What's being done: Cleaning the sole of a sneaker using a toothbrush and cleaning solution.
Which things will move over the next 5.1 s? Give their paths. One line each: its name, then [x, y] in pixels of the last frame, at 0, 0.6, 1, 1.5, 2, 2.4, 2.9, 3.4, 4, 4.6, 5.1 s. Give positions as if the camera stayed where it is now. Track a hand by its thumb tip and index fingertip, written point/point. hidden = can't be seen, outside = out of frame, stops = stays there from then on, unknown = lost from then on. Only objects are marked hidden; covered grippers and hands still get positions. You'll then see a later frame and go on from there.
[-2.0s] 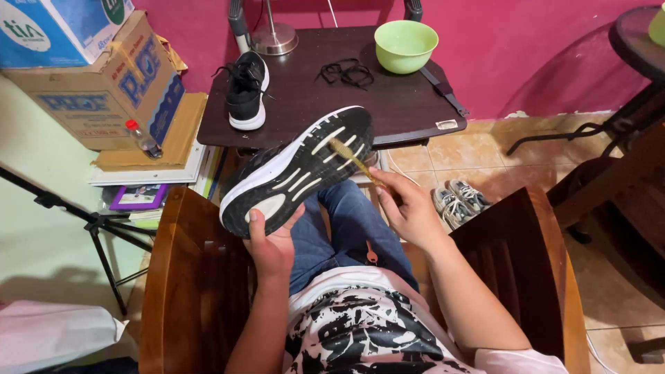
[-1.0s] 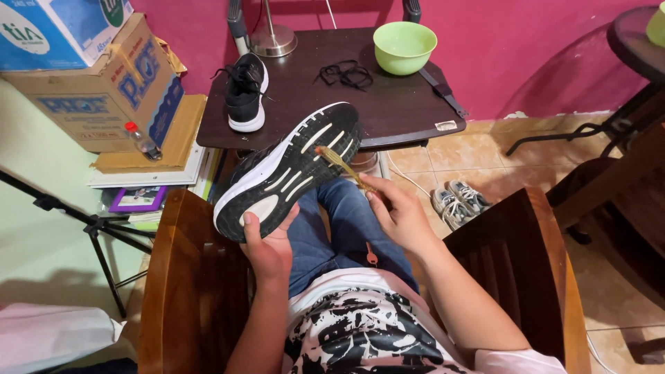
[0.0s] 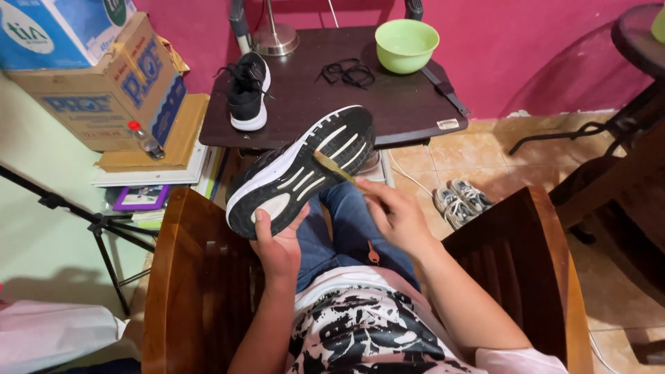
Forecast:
yellow toothbrush: [346, 177] [352, 174] [347, 177] [343, 179] [356, 165] [340, 181] [344, 178] [345, 176] [375, 155] [375, 143] [378, 137]
left hand: [256, 208]/[263, 193] [266, 207]/[267, 193] [262, 208]/[266, 195] [269, 205]/[268, 194] [265, 208]/[268, 193] [261, 206]/[269, 194] [259, 204]/[266, 192] [259, 208]/[263, 195] [259, 207]/[260, 192] [255, 212]/[262, 193] [237, 217]/[246, 194]
right hand: [366, 201]/[357, 184] [369, 198]/[358, 180] [364, 201]/[353, 185] [361, 203]/[349, 187] [371, 192]/[361, 173] [362, 202]/[349, 187] [368, 200]/[354, 185] [365, 200]/[354, 184] [388, 182]/[381, 162] [386, 171]/[380, 149] [388, 170]/[384, 147]

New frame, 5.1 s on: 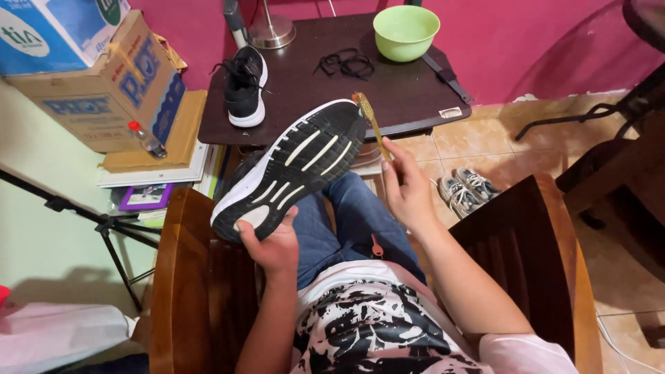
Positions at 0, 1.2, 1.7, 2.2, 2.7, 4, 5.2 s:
black sneaker with white midsole: [289, 170] [272, 168] [276, 166] [280, 167] [282, 166] [282, 147] [277, 148]
yellow toothbrush: [376, 131] [360, 147] [328, 164] [319, 177] [402, 80] [412, 38] [436, 14]
left hand: [236, 218]/[244, 194] [219, 220]/[234, 194] [240, 213]/[247, 194] [247, 212]/[252, 195] [253, 196]/[258, 188] [257, 178]/[248, 165] [245, 185]/[241, 166]
right hand: [387, 165]/[382, 141] [382, 175]/[366, 153] [350, 189]/[335, 170] [345, 192]/[330, 179] [411, 108]/[409, 95] [421, 56]/[418, 47] [441, 36]/[449, 22]

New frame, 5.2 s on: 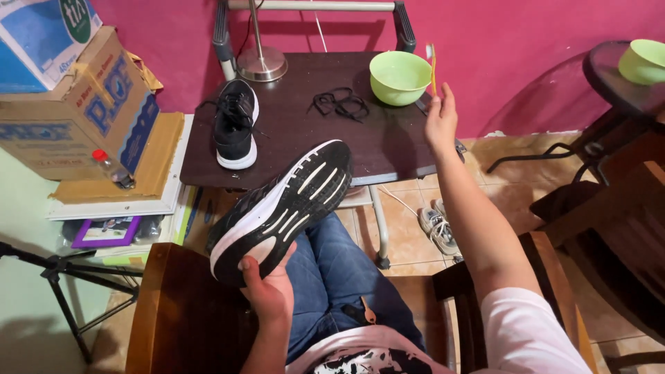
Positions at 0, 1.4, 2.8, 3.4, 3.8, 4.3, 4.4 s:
black sneaker with white midsole: [281, 212] [324, 261] [287, 253] [279, 251] [276, 255] stops
yellow toothbrush: [433, 75] [461, 215] [412, 212] [405, 222] [400, 235] [407, 227] [411, 221]
left hand: [247, 258]/[239, 229] [310, 297]/[291, 258] [267, 291]/[275, 253] [256, 289]/[274, 255] [247, 292]/[271, 258] stops
right hand: [438, 96]/[445, 82] [450, 241]/[426, 220] [432, 236]/[427, 220] [428, 240]/[424, 229] [427, 245]/[421, 235] [431, 241]/[426, 232] [436, 236]/[431, 225]

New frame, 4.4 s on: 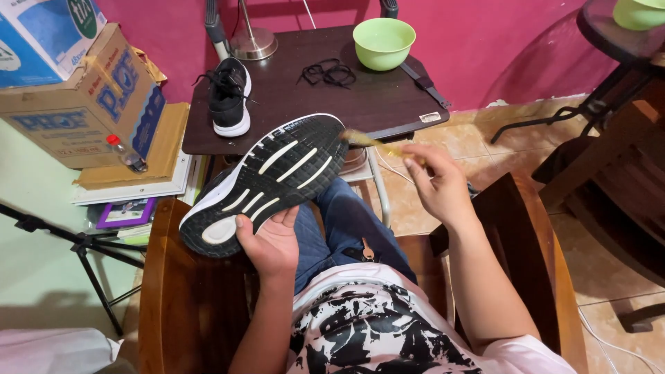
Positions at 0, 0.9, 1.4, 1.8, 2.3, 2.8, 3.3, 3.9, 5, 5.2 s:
black sneaker with white midsole: [264, 185] [261, 184] [258, 183] [263, 185] [253, 185] [259, 187] [250, 188] [246, 191] [239, 188] [246, 189]
yellow toothbrush: [382, 146] [374, 163] [375, 160] [371, 159] [361, 163] [355, 162] [352, 163] [358, 162] [338, 174] [334, 170]
left hand: [234, 214]/[259, 190] [232, 216]/[255, 192] [230, 217]/[251, 191] [236, 218]/[255, 192] [232, 219]/[246, 191] [244, 219]/[252, 190] [233, 221]/[242, 193] [225, 228]/[235, 194] stops
right hand: [407, 159]/[400, 148] [399, 168]/[390, 157] [401, 167]/[393, 157] [391, 168]/[384, 157] [385, 169]/[377, 160] [379, 175]/[373, 165] [377, 178]/[370, 169] [373, 177]/[368, 167] [361, 187]/[351, 175] [355, 184]/[347, 170]

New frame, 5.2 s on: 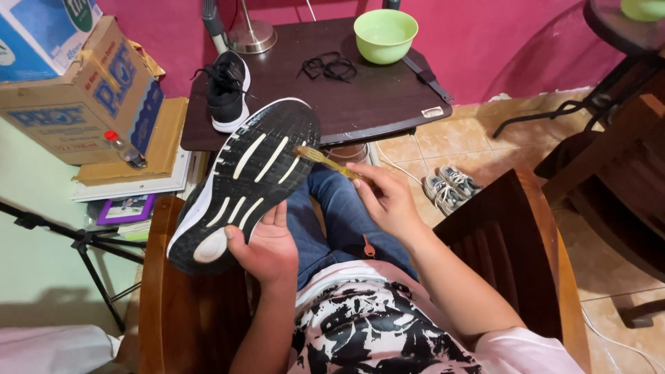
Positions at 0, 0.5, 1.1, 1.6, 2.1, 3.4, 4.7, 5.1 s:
yellow toothbrush: [335, 166] [341, 167] [330, 182] [326, 171] [332, 168] [333, 169] [326, 175] [324, 176]
left hand: [224, 227]/[236, 193] [221, 228]/[229, 195] [232, 225]/[237, 195] [232, 225]/[235, 193] [232, 219]/[235, 193] [218, 223]/[233, 195] [238, 220]/[239, 191] [232, 219]/[231, 191]
right hand: [356, 181]/[348, 167] [358, 181]/[351, 167] [346, 193]/[339, 184] [351, 190]/[344, 179] [355, 185]/[347, 171] [352, 186]/[344, 174] [348, 192]/[340, 181] [346, 192]/[337, 180]

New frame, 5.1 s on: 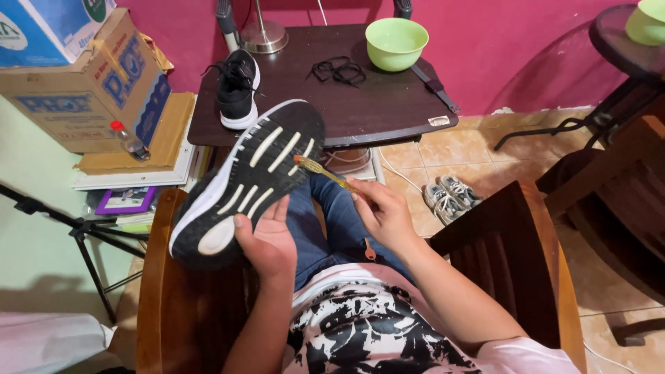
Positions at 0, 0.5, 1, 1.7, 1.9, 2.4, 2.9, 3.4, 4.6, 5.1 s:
black sneaker with white midsole: [247, 184] [253, 185] [256, 186] [259, 187] [251, 185] [256, 184] [248, 181] [241, 183] [233, 180] [239, 184]
left hand: [239, 214]/[239, 187] [247, 216]/[248, 188] [254, 214]/[251, 188] [256, 213]/[253, 188] [252, 211]/[247, 186] [248, 216]/[251, 190] [238, 219]/[245, 195] [224, 217]/[238, 190] [217, 217]/[232, 190] [227, 219]/[236, 192]

